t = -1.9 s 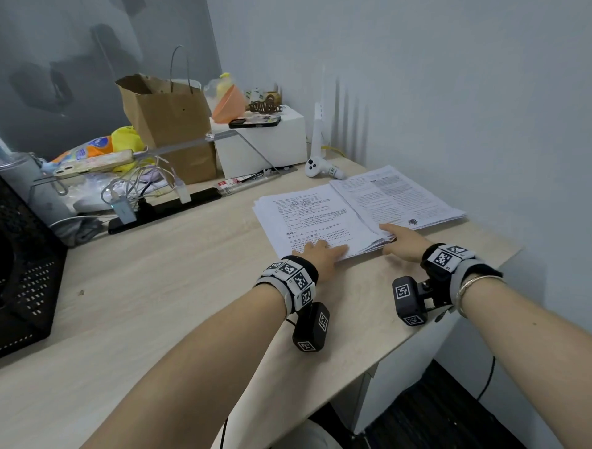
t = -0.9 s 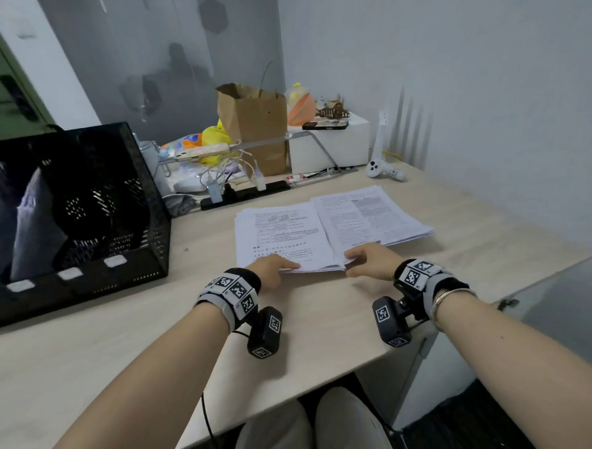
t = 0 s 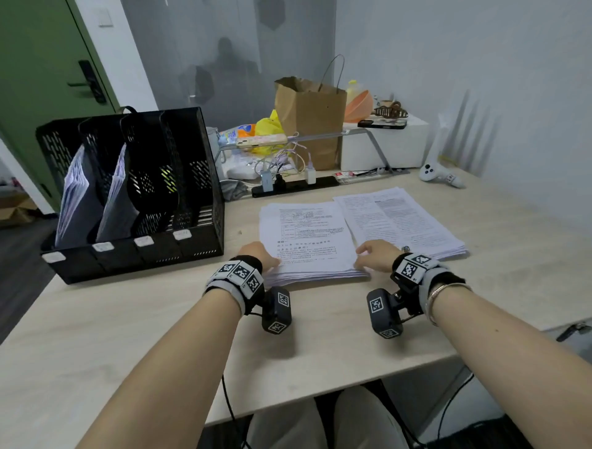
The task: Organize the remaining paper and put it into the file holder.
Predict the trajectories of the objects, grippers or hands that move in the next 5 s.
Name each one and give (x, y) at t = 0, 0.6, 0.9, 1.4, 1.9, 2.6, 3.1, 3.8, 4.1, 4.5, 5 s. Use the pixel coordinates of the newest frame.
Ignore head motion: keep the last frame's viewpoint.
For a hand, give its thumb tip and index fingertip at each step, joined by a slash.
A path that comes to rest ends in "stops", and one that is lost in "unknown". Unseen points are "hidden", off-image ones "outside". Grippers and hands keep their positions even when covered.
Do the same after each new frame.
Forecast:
stack of printed papers with tables: (308, 237) (299, 243) (301, 246) (286, 203) (285, 180) (295, 208) (298, 207) (303, 209) (304, 209) (305, 197) (283, 242)
left hand: (278, 261)/(265, 264) (261, 261)/(258, 262) (261, 260)/(257, 261) (236, 241)/(238, 220) (244, 205)/(240, 200) (249, 162)/(236, 163) (253, 157)/(240, 161) (265, 225)/(261, 215) (267, 238)/(260, 219) (253, 181)/(253, 177) (288, 190)/(284, 185)
right hand: (356, 265)/(356, 252) (337, 272)/(341, 255) (340, 272)/(346, 255) (328, 235)/(328, 228) (323, 208)/(318, 196) (323, 172)/(324, 156) (328, 184)/(328, 167) (336, 240)/(328, 231) (335, 250)/(327, 238) (335, 208)/(331, 192) (328, 244)/(324, 232)

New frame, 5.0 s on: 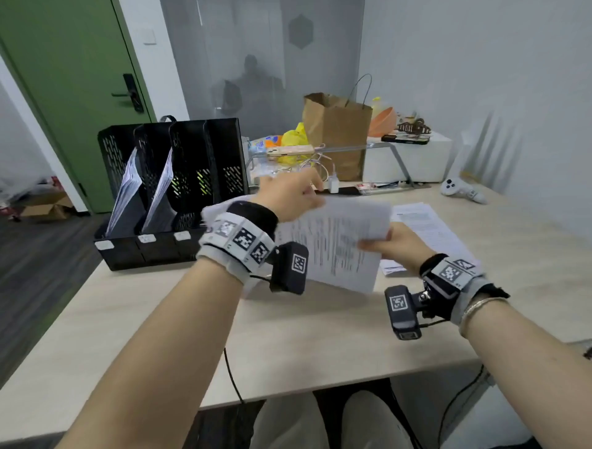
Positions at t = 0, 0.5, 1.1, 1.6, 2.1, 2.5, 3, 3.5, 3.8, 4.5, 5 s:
stack of printed papers with tables: (314, 241) (309, 254) (319, 204) (328, 191) (324, 205) (327, 207) (329, 210) (330, 211) (331, 209) (304, 213) (228, 169)
left hand: (322, 193)/(318, 188) (305, 197)/(295, 202) (292, 174)/(288, 179) (274, 188)/(277, 188) (291, 199)/(288, 192) (289, 191)/(285, 189) (283, 193)/(283, 197) (300, 208)/(295, 198) (299, 206)/(299, 207) (279, 210)/(285, 230) (218, 180)/(230, 195)
right hand: (355, 245)/(352, 234) (361, 245)/(357, 239) (382, 228)/(384, 216) (366, 193)/(361, 188) (352, 202)/(343, 191) (359, 202)/(350, 195) (356, 220)/(353, 212) (350, 225)/(354, 217) (355, 217)/(356, 204) (335, 209)/(358, 182) (255, 235)/(248, 200)

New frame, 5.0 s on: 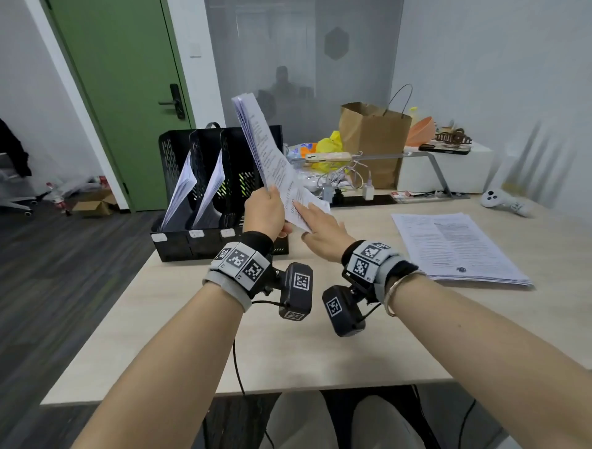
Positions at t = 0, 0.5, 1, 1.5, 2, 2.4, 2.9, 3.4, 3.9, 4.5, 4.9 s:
stack of printed papers with tables: (279, 171) (224, 158) (229, 142) (240, 150) (253, 178) (249, 182) (246, 195) stops
stack of papers with two-column text: (453, 245) (453, 245) (453, 245) (453, 245) (453, 245) (453, 245) (453, 245) (441, 247) (440, 248) (419, 262) (403, 249)
left hand: (272, 181)/(280, 196) (221, 165)/(230, 176) (224, 161)/(223, 164) (232, 168)/(227, 166) (245, 198)/(241, 200) (254, 202)/(244, 192) (333, 213)/(328, 194) (411, 250)/(402, 237) (430, 267)/(418, 261) (401, 282)/(387, 269) (373, 281)/(358, 270)
right hand: (300, 234)/(295, 201) (255, 212)/(248, 193) (249, 220)/(246, 192) (242, 227)/(237, 201) (275, 223)/(266, 208) (287, 225)/(285, 203) (359, 231)/(360, 209) (472, 260)/(480, 245) (504, 277)/(516, 273) (467, 283)/(474, 285) (466, 278)/(455, 267)

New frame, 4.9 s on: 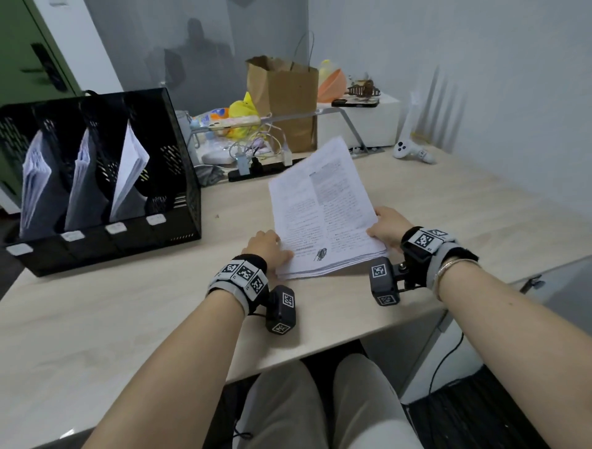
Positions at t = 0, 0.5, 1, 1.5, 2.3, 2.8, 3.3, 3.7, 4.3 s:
stack of papers with two-column text: (324, 211) (288, 188) (304, 179) (308, 175) (321, 175) (317, 177) (285, 156) (306, 197) (315, 197)
left hand: (290, 250)/(277, 242) (240, 200)/(238, 189) (249, 163)/(248, 165) (256, 145)/(252, 150) (276, 189)/(272, 188) (262, 146)/(260, 155) (276, 100)/(275, 103) (326, 150)/(323, 144) (298, 157)/(292, 158)
right hand: (374, 232)/(364, 223) (336, 221)/(326, 200) (328, 179)/(324, 170) (330, 184)/(327, 175) (354, 179)/(352, 170) (352, 148)/(348, 137) (364, 175)/(366, 156) (368, 196)/(363, 190) (391, 192)/(392, 181)

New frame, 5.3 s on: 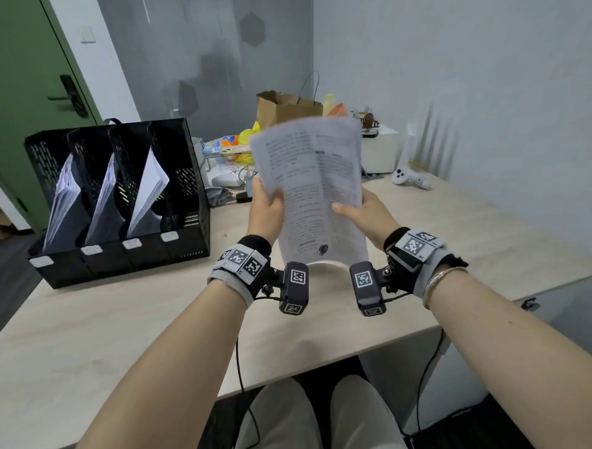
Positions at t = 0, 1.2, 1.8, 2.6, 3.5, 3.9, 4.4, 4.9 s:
stack of papers with two-column text: (313, 190) (321, 182) (325, 205) (281, 205) (193, 174) (152, 132) (146, 113) (190, 145)
left hand: (282, 188)/(276, 180) (285, 181)/(276, 183) (292, 192)/(298, 197) (254, 206)/(259, 222) (198, 199)/(208, 196) (157, 158)/(169, 165) (146, 141)/(158, 147) (177, 176)/(176, 177)
right hand: (334, 204)/(330, 192) (345, 201)/(340, 193) (352, 196)/(346, 189) (306, 202)/(324, 173) (255, 230)/(242, 212) (197, 204)/(197, 194) (172, 203)/(182, 185) (197, 197)/(191, 186)

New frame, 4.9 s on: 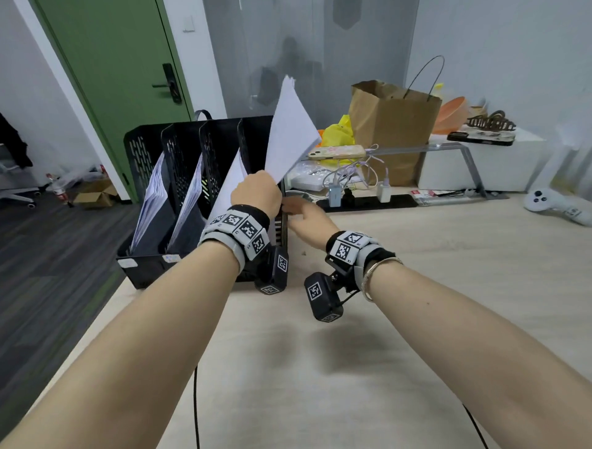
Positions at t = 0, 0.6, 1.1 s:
stack of papers with two-column text: (283, 153) (277, 179) (267, 188)
left hand: (266, 188)/(263, 188) (286, 208)/(268, 225) (261, 229)/(254, 230)
right hand: (285, 217)/(279, 201) (294, 183)/(294, 202) (262, 219)/(268, 221)

